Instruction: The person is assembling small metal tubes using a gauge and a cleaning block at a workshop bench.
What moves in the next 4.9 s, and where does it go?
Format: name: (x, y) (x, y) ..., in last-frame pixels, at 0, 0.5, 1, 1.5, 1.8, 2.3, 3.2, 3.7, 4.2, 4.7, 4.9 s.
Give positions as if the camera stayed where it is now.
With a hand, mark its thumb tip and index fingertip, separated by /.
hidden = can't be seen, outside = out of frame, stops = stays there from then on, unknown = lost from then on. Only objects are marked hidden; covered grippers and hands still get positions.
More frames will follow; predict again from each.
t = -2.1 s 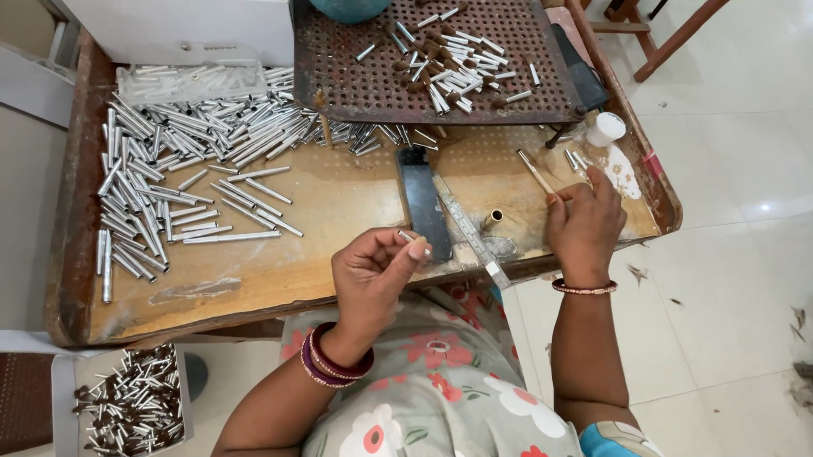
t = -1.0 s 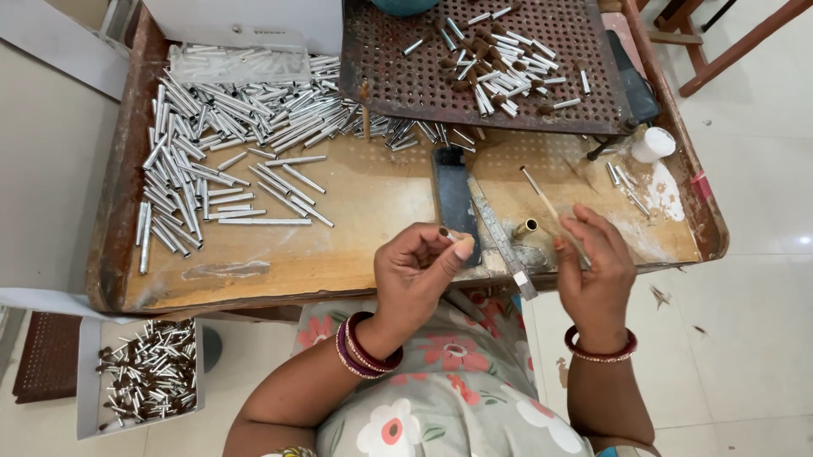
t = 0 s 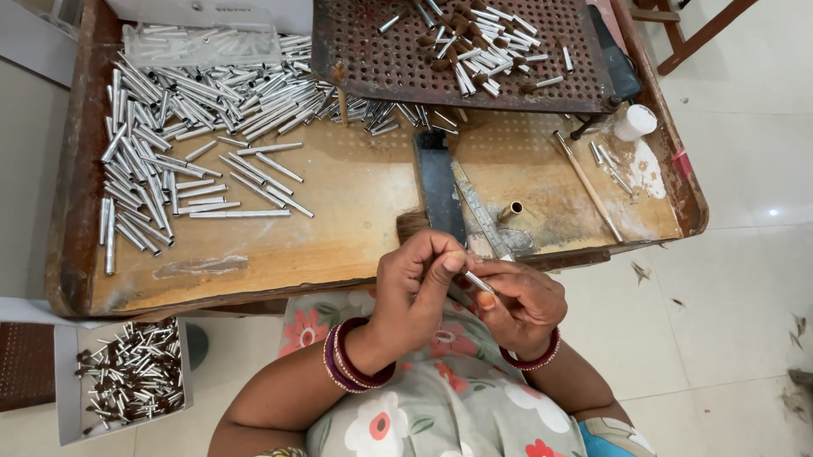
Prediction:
short silver tube: (476, 281) (480, 276) (535, 281) (516, 299) (516, 296) (474, 270) hidden hidden hidden hidden hidden
left hand: (457, 253)/(461, 262) (485, 283)/(482, 283) (489, 319)/(483, 292) (476, 330)/(465, 312) (483, 322)/(473, 303) (477, 282)/(470, 266) unknown
right hand: (482, 295)/(485, 283) (480, 295)/(486, 288) (530, 287)/(539, 278) (528, 306)/(526, 297) (525, 306)/(527, 298) (478, 279)/(483, 258) (698, 426)/(695, 438) (462, 253)/(467, 236) (424, 267)/(423, 256) (418, 246)/(423, 241) (430, 242)/(434, 237)

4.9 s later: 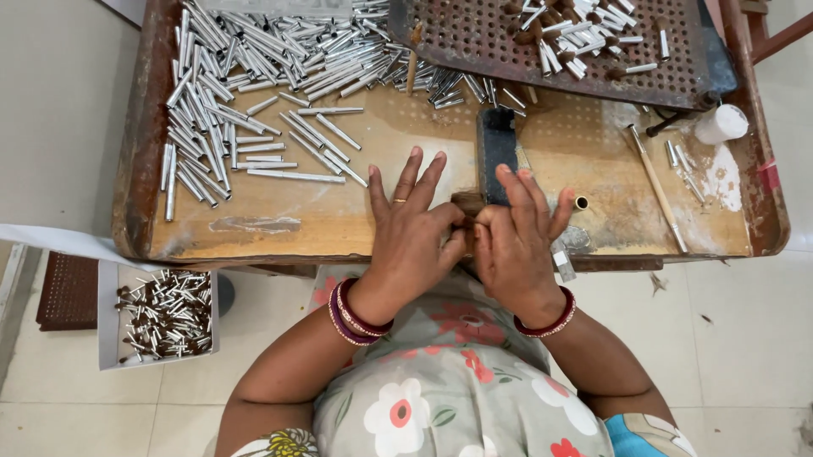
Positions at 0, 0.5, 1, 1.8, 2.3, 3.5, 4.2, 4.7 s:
tuft of brown bristles: hidden (520, 247) (520, 226) (590, 204) (582, 203) (589, 197) stops
left hand: (459, 236)/(456, 222) (519, 245)/(505, 252) (510, 222)/(503, 233) (577, 214)/(583, 153) (565, 214)/(592, 163) (436, 178)/(422, 197) (431, 175)/(419, 175) (435, 184)/(424, 180)
right hand: (481, 225)/(487, 221) (522, 251)/(533, 246) (619, 229)/(622, 225) (610, 196)/(604, 194) (582, 208)/(587, 195) (562, 209)/(584, 199) (556, 207)/(582, 202) (585, 195)/(595, 198)

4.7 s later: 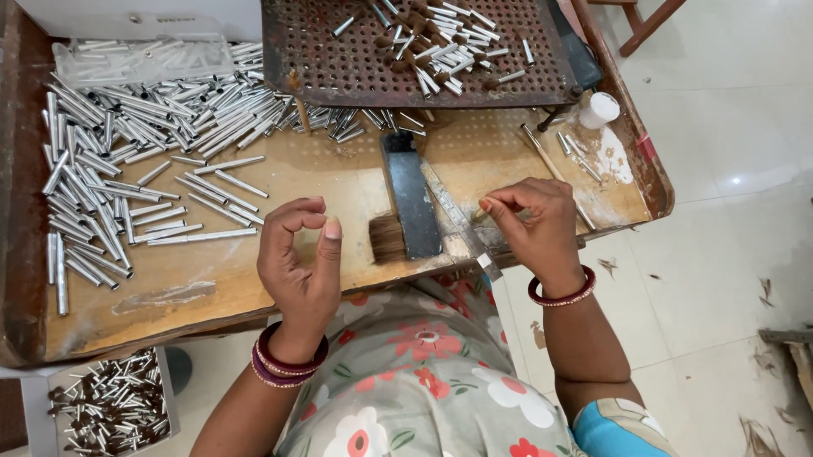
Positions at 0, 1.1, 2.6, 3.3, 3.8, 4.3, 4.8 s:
tuft of brown bristles: (486, 204) (466, 257) (480, 271) (465, 268) (476, 269) (476, 272) (452, 261)
short silver tube: hidden hidden (469, 281) (454, 269) (452, 269) (460, 273) (433, 255)
left hand: (333, 223)/(321, 222) (460, 256)/(461, 267) (460, 292)/(460, 282) (442, 272)/(441, 261) (441, 273)/(438, 264) (453, 279)/(450, 267) (429, 261)/(430, 248)
right hand: (483, 201)/(492, 201) (467, 269)/(477, 251) (489, 255)/(487, 249) (473, 270)/(473, 260) (470, 315)/(475, 250) (480, 345)/(483, 247) (483, 241)/(482, 227)

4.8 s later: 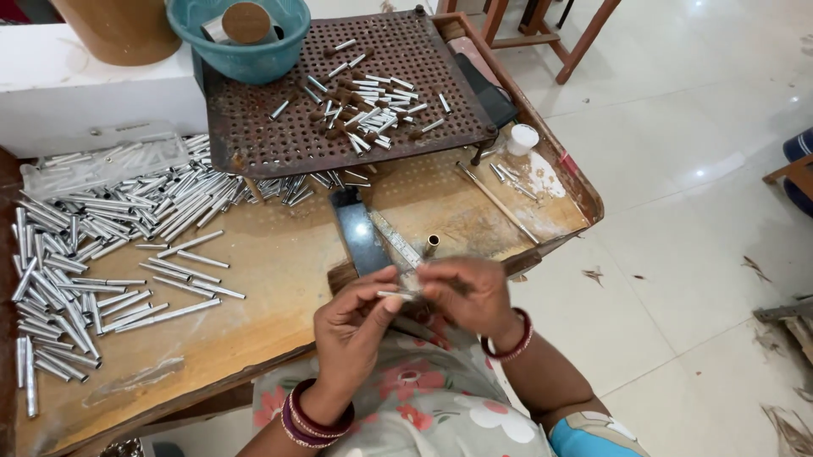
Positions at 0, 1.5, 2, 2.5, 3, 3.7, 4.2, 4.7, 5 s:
wooden rod with metal tip: (498, 202) (463, 219) (491, 198) stops
tuft of brown bristles: (413, 297) hidden hidden hidden (400, 300) hidden hidden (409, 312) (440, 298)
short silver tube: (393, 294) (368, 283) (411, 313) (407, 323) (408, 311) (411, 318) (412, 329) (417, 322) (448, 310)
left hand: (390, 301)/(390, 288) (378, 289)/(374, 283) (389, 308)/(397, 302) (375, 299)/(382, 309) (408, 320)/(407, 321) (392, 309)/(403, 302) (392, 311)/(400, 316) (418, 334)/(418, 335) (431, 339)/(421, 317)
right hand: (439, 273)/(437, 261) (460, 248)/(462, 231) (419, 320)/(418, 305) (415, 334)/(421, 323) (418, 325)/(423, 313) (422, 328)/(423, 317) (416, 337)/(423, 329) (419, 347)/(433, 337) (450, 322)/(461, 314)

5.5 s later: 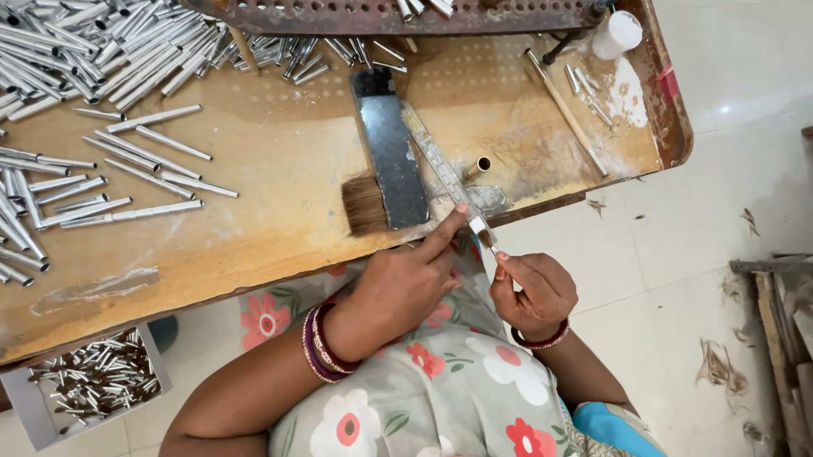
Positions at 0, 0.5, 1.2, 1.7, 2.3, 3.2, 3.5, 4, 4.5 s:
tuft of brown bristles: (485, 239) (456, 127) hidden hidden hidden hidden hidden hidden hidden
short silver tube: (495, 254) (481, 136) hidden hidden hidden hidden hidden hidden hidden
tuft of brown bristles: hidden hidden hidden hidden hidden (450, 255) (513, 151) (495, 160) (492, 164)
left hand: (454, 287)/(436, 269) (417, 275)/(405, 259) (385, 234)/(365, 157) (291, 216)/(252, 159) (363, 219)/(355, 199) (443, 241)/(436, 249) (428, 159)/(411, 142) (479, 174)/(494, 94) (425, 180)/(389, 96)
right hand: (506, 263)/(503, 253) (503, 147)/(507, 131) (426, 211)/(429, 199) (399, 213)/(401, 200) (377, 198)/(381, 196) (453, 249)/(457, 224) (530, 151)/(528, 148) (498, 162)/(498, 158) (482, 204)/(528, 128)

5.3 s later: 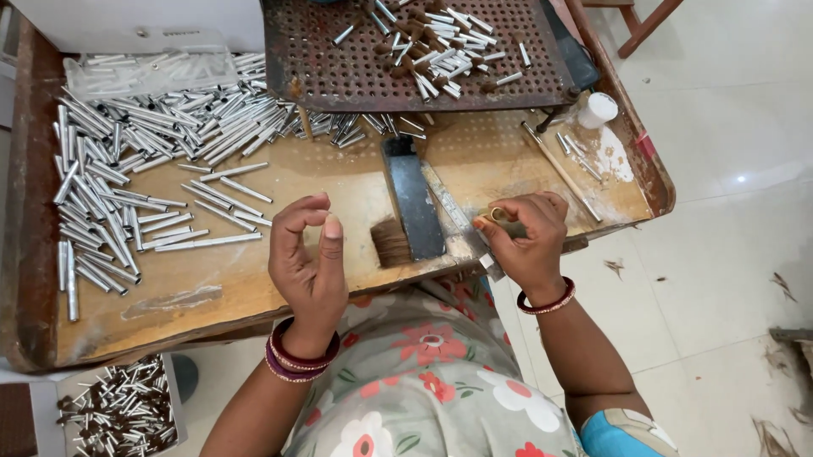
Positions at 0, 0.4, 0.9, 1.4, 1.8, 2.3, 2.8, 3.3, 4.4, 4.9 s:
brass cylinder: (495, 217) (487, 208) (482, 204) (473, 208) stops
tuft of brown bristles: (497, 213) (487, 204) (482, 200) (483, 198) (486, 244) (468, 259) (517, 239) (504, 235) (466, 264) (469, 261)
left hand: (335, 220)/(325, 214) (333, 223)/(322, 217) (327, 222)/(314, 217) (352, 225)/(338, 217) (465, 241)/(469, 239) (461, 254)/(459, 265) (218, 156)/(225, 143) (183, 157)/(176, 146) (435, 268)/(443, 251) (433, 267)/(432, 255)
right hand: (474, 219)/(492, 210) (468, 220)/(487, 211) (462, 217)/(482, 204) (488, 190)/(494, 194) (510, 242)/(503, 239) (467, 267)/(477, 249) (525, 240)/(529, 232) (505, 240)/(514, 229) (463, 266)/(470, 255) (472, 282)/(480, 244)

